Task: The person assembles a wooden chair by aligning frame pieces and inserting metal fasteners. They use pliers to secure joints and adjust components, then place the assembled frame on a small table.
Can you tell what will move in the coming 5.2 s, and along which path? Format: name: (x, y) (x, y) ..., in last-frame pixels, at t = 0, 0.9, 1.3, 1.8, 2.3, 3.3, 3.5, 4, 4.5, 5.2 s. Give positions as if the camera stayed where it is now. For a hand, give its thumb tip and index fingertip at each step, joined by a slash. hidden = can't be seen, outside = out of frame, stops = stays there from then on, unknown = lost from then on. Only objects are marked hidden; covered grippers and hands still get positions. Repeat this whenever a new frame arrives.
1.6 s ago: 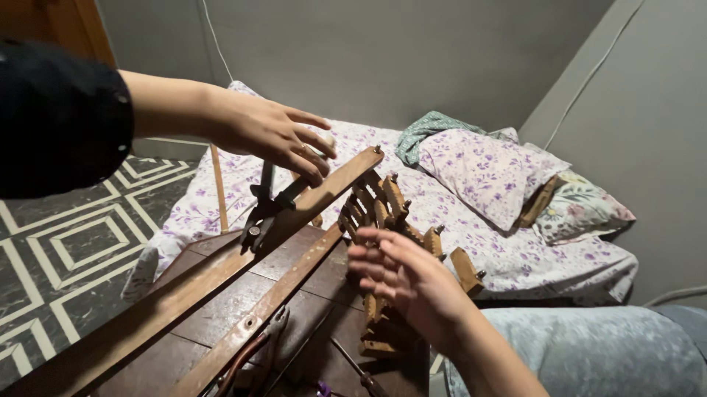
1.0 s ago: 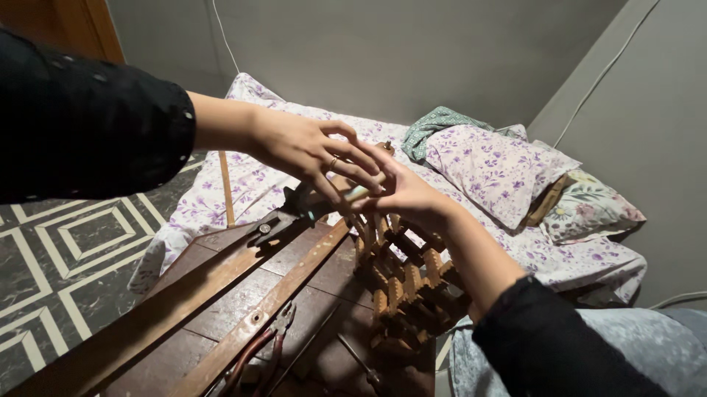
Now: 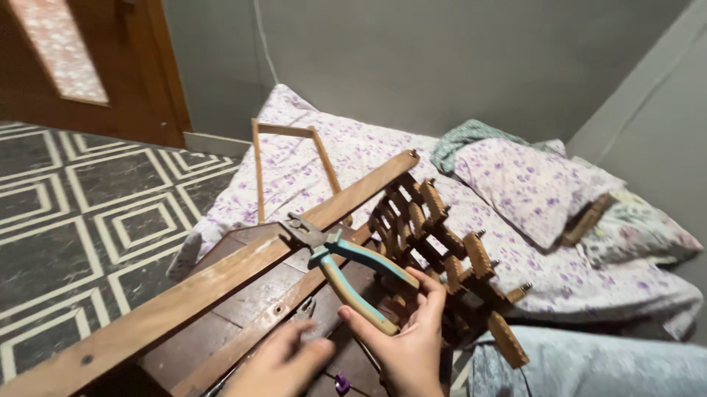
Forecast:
teal and yellow pliers: (340, 262) (302, 285) (291, 283) (293, 286) (309, 293) (366, 347) (366, 376) (342, 396) stops
left hand: (332, 340)/(319, 314) (348, 379)/(286, 341) (331, 356)/(277, 329) (279, 322)/(287, 313) (297, 344)/(299, 330) outside/(330, 390) (235, 287)/(246, 285) (236, 263)/(199, 261) (250, 285)/(202, 272) (260, 285)/(210, 272)
right hand: (347, 312)/(407, 269) (358, 334)/(342, 321) (338, 331)/(328, 327) (319, 323)/(303, 309) (331, 339)/(313, 332) (347, 370)/(342, 373) outside/(378, 390) outside/(362, 395) (324, 271)/(326, 255) (296, 233)/(296, 223)

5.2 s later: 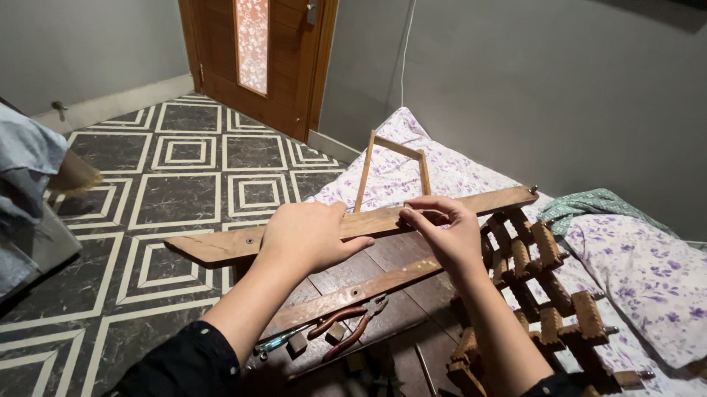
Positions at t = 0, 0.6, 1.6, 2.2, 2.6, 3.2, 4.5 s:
wooden chair frame: (353, 226) (357, 224) (366, 220) (366, 216) (366, 216) (371, 213) (367, 223)
metal bolt: (403, 217) (403, 213) (409, 223) (414, 222) (416, 217) (418, 215) (411, 215)
left hand: (368, 243)/(329, 223) (370, 243)/(331, 218) (369, 244)/(335, 231) (374, 242)/(335, 232) (376, 239)/(337, 228) (381, 230)/(357, 182) (372, 237)/(347, 197)
right hand: (406, 212)/(407, 204) (411, 216)/(408, 203) (411, 216)/(413, 201) (407, 216)/(414, 200) (408, 209)/(414, 199) (408, 207)/(420, 194) (410, 216)/(413, 195)

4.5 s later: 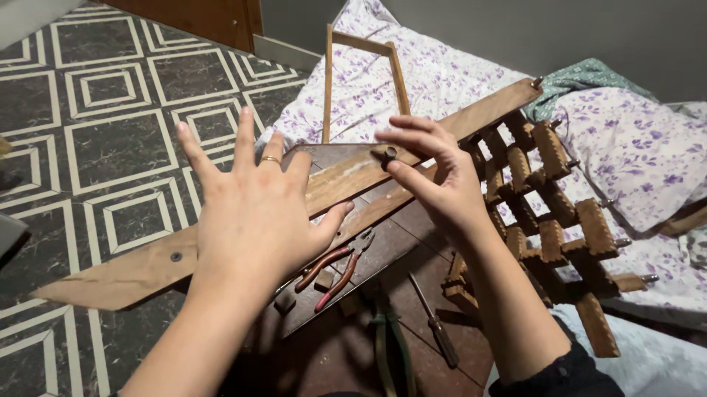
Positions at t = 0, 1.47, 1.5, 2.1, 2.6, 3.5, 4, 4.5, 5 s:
left hand: (341, 203)/(298, 149) (342, 215)/(291, 174) (342, 214)/(291, 174) (343, 218)/(289, 186) (343, 218)/(291, 187) (345, 216)/(287, 179) (346, 216)/(289, 175) (343, 216)/(285, 185) (346, 216)/(288, 191)
right hand: (388, 168)/(388, 136) (383, 165)/(387, 151) (380, 164)/(387, 151) (380, 160)/(382, 152) (381, 161)/(385, 153) (391, 164)/(382, 151) (396, 161)/(380, 150) (391, 167)/(392, 157) (396, 163)/(389, 137)

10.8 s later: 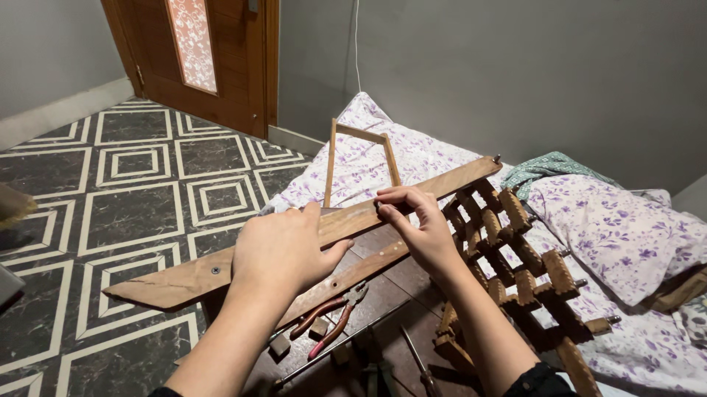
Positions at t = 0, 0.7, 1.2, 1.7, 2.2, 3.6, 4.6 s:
right hand: (382, 209)/(379, 203) (383, 212)/(376, 201) (384, 212)/(382, 195) (378, 212)/(392, 213) (380, 213)/(381, 205) stops

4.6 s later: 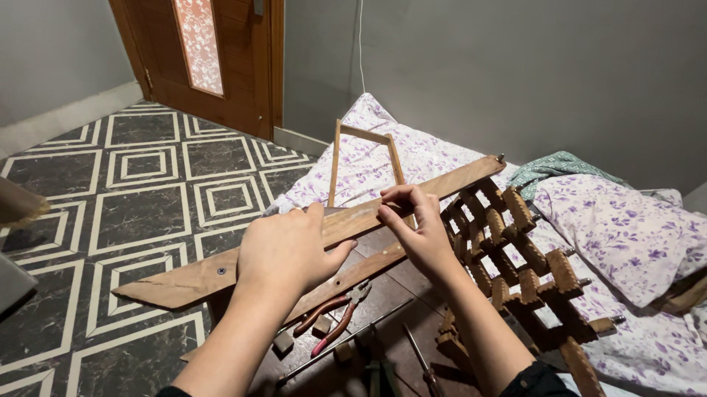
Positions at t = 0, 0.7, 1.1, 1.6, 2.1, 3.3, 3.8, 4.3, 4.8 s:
wooden chair frame: (339, 225) (340, 224) (339, 226) (339, 226) (342, 227) (342, 229) (342, 228) (336, 223) (330, 208)
metal bolt: (384, 203) (382, 205) (383, 205) (384, 207) (385, 208) (386, 209) (383, 207) (376, 208) (370, 195)
left hand: (350, 245)/(306, 226) (351, 245)/(306, 226) (350, 246)/(306, 227) (348, 246)/(306, 228) (349, 247)/(310, 226) (351, 248)/(309, 229) (350, 250)/(309, 230) (343, 244)/(303, 222) (338, 229)/(306, 209)
right hand: (383, 210)/(385, 200) (388, 213)/(381, 199) (385, 213)/(386, 206) (383, 214)/(389, 212) (382, 213)/(389, 208) (382, 216)/(391, 207) (384, 217)/(387, 205) (379, 209)/(387, 206) (272, 395)/(261, 373)

